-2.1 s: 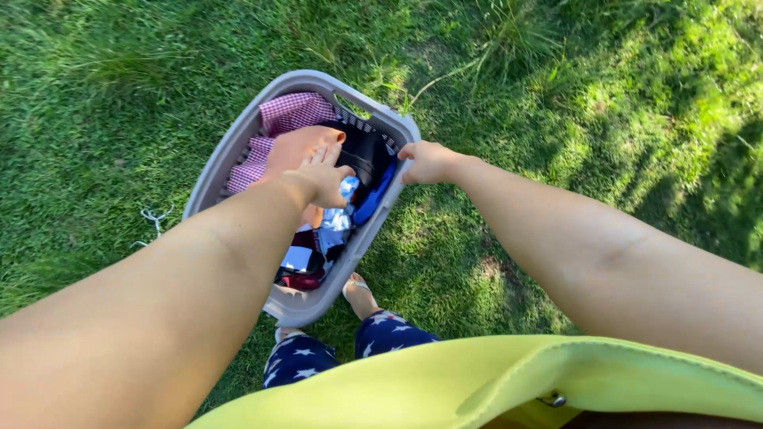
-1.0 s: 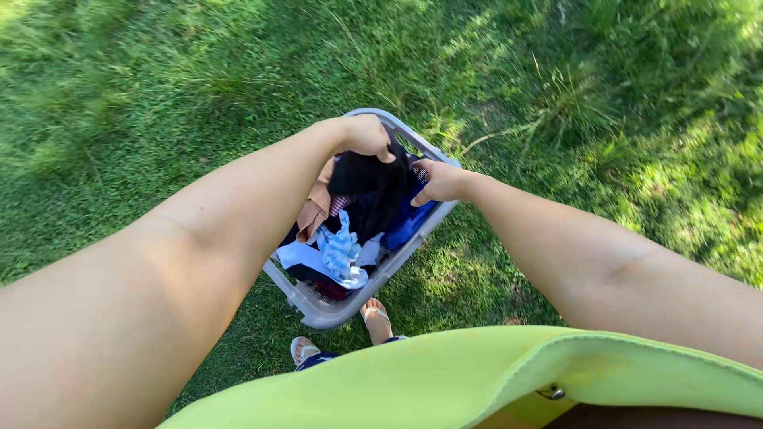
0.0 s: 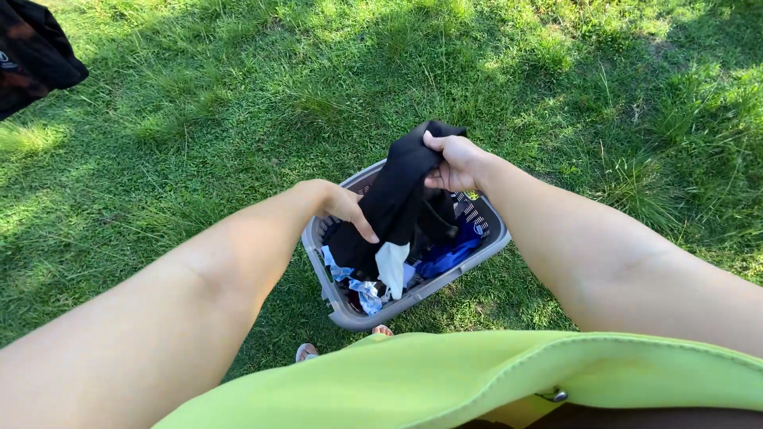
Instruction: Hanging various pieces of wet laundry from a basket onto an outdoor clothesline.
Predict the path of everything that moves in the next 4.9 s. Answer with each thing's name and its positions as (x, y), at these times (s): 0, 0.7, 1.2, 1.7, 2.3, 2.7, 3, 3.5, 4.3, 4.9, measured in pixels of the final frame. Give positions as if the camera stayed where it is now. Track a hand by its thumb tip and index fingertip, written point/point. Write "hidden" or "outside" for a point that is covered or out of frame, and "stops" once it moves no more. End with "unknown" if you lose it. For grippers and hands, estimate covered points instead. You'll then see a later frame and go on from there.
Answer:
black pants: (397, 191) (370, 191) (365, 149) (337, 135) (168, 115) (74, 161) (92, 206) (121, 211) (164, 152) (185, 102)
left hand: (370, 242)/(369, 210) (346, 131)/(362, 136) (309, 104)/(329, 100) (321, 114)/(320, 122) (120, 58)/(130, 47) outside/(16, 115) outside/(3, 180) outside (63, 132)/(44, 148) (89, 69)/(67, 53)
right hand: (424, 136)/(413, 154) (379, 164)/(385, 170) (390, 152)/(415, 144) (350, 62)/(316, 95) (144, 78)/(121, 56) (87, 144)/(34, 109) (119, 127)/(89, 113) (163, 109)/(152, 97) (209, 59)/(217, 74) outside

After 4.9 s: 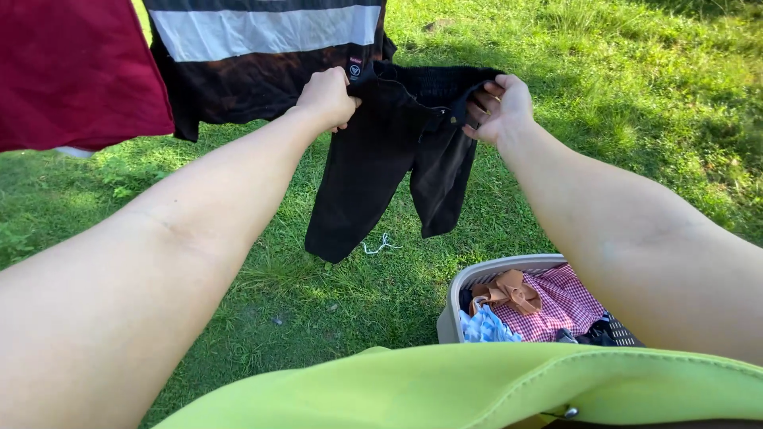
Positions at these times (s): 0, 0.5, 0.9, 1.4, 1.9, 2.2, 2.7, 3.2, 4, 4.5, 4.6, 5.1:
black pants: (399, 145) (453, 76) (478, 14) (475, 13) (453, 65) (455, 87) (459, 98) (465, 93) (469, 91) (467, 106) (467, 106) (470, 76)
left hand: (356, 103)/(345, 87) (407, 49)/(422, 23) (441, 1)/outside outside (394, 40)/(372, 18) (385, 59)/(371, 59) (416, 55)/(403, 51) (430, 60)/(416, 63) (428, 65)/(421, 58) (419, 74)/(416, 69) (419, 76)/(418, 70) (401, 64)/(421, 14)
right hand: (500, 76)/(490, 85) (560, 5)/(531, 10) outside outside outside/(490, 18) (502, 38)/(499, 40) (525, 66)/(515, 68) (536, 46)/(540, 57) (516, 57)/(503, 44) (518, 66)/(515, 58) (516, 68)/(516, 62) (519, 101)/(544, 42)

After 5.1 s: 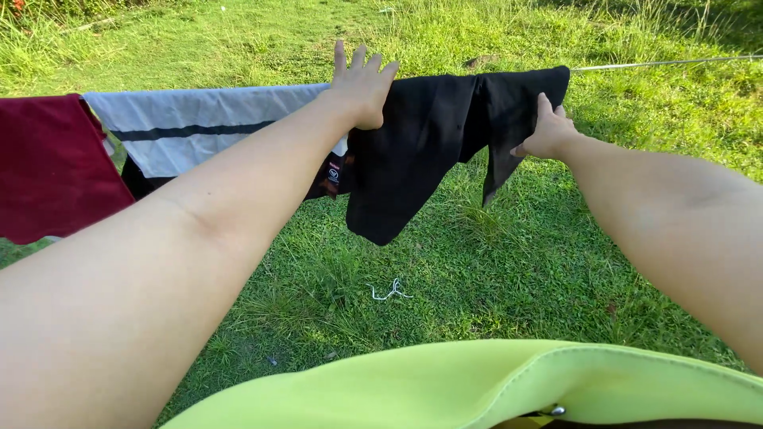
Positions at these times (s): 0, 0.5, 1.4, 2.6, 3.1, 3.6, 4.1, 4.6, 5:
dark striped shirt with orange band: hidden hidden (562, 421) (562, 421) (562, 421) (565, 393) (578, 389) (533, 373) (500, 386)
left hand: (370, 113)/(394, 61) (383, 194)/(437, 146) (428, 282)/(490, 246) (515, 378)/(561, 343) (530, 390)/(575, 372) (536, 391)/(533, 378) (548, 361)/(544, 352) (475, 317)/(478, 301) (492, 326)/(493, 298)
right hand: (513, 156)/(546, 92) (528, 212)/(571, 167) (623, 391)/(672, 359) outside/(607, 395) outside/(608, 400) outside/(613, 408) (594, 414)/(606, 385) (575, 364)/(552, 352) (521, 304)/(494, 280)

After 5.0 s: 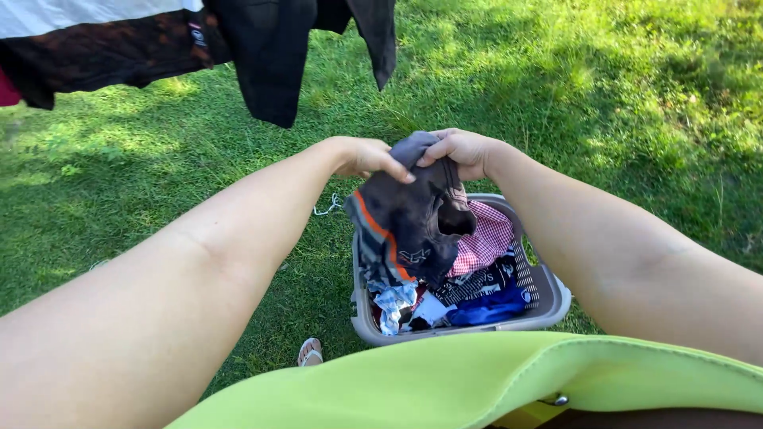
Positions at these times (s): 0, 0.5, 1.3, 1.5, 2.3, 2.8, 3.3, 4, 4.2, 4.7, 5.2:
dark striped shirt with orange band: (405, 217) (341, 163) (185, 182) (143, 199) (62, 219) (49, 216) outside outside outside outside outside
left hand: (405, 186)/(409, 170) (323, 73)/(342, 81) (48, 129)/(55, 134) outside outside outside outside outside outside outside outside
right hand: (425, 163)/(405, 150) (386, 203)/(384, 194) (284, 121)/(298, 108) (236, 120)/(259, 118) (129, 114)/(156, 120) (117, 104)/(127, 87) (30, 100)/(34, 88) outside outside outside outside

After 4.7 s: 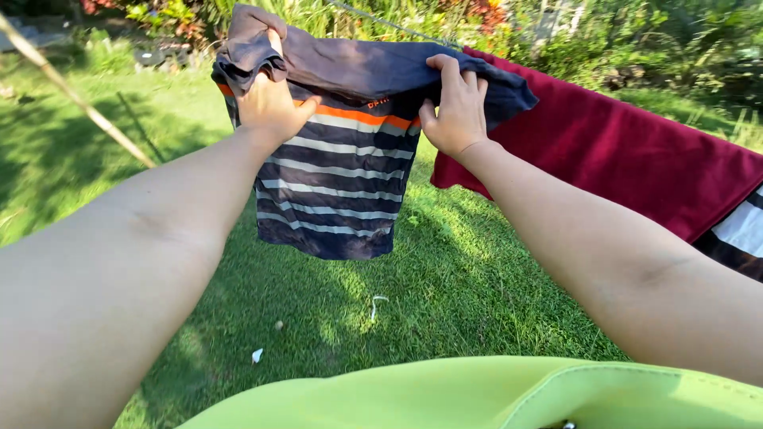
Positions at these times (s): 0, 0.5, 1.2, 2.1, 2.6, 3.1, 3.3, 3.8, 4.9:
dark striped shirt with orange band: (343, 141) (366, 79) (368, 130) (352, 120) (372, 128) (370, 110) (369, 111) (358, 106) (358, 116)
left hand: (316, 98)/(265, 32) (353, 11)/outside (355, 62)/(350, 60) (338, 40)/(312, 27) (329, 54)/(311, 43) (291, 8)/(272, 11) (288, 32)/(290, 46) (281, 19)/(281, 26) (279, 25)/(281, 38)
right hand: (428, 103)/(433, 61) (447, 40)/outside (446, 94)/(464, 110) (414, 126)/(423, 134) (458, 48)/(471, 54) (456, 80)/(466, 85) (459, 76)/(467, 81) (459, 80)/(475, 72) (431, 97)/(445, 109)

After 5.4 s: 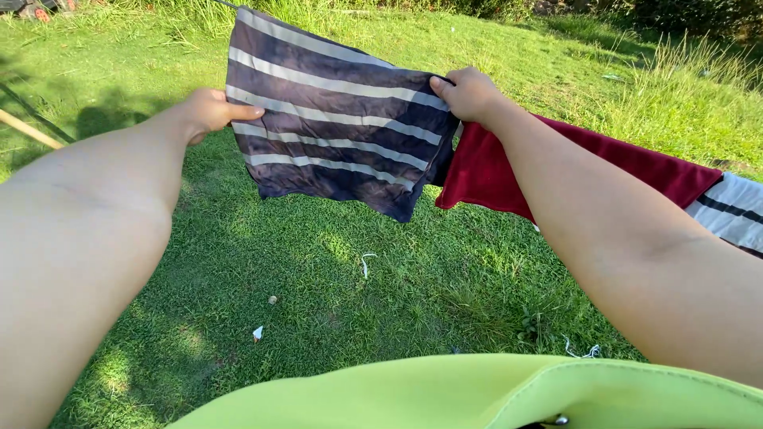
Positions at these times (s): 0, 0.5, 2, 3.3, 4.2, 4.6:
dark striped shirt with orange band: (340, 117) (329, 114) (352, 115) (389, 76) (389, 76) hidden
left hand: (260, 113)/(257, 109) (231, 186)/(230, 181) unknown
right hand: (431, 81)/(446, 95) (431, 77)/(443, 86) (436, 66)/(451, 82) (516, 153)/(529, 77) outside outside

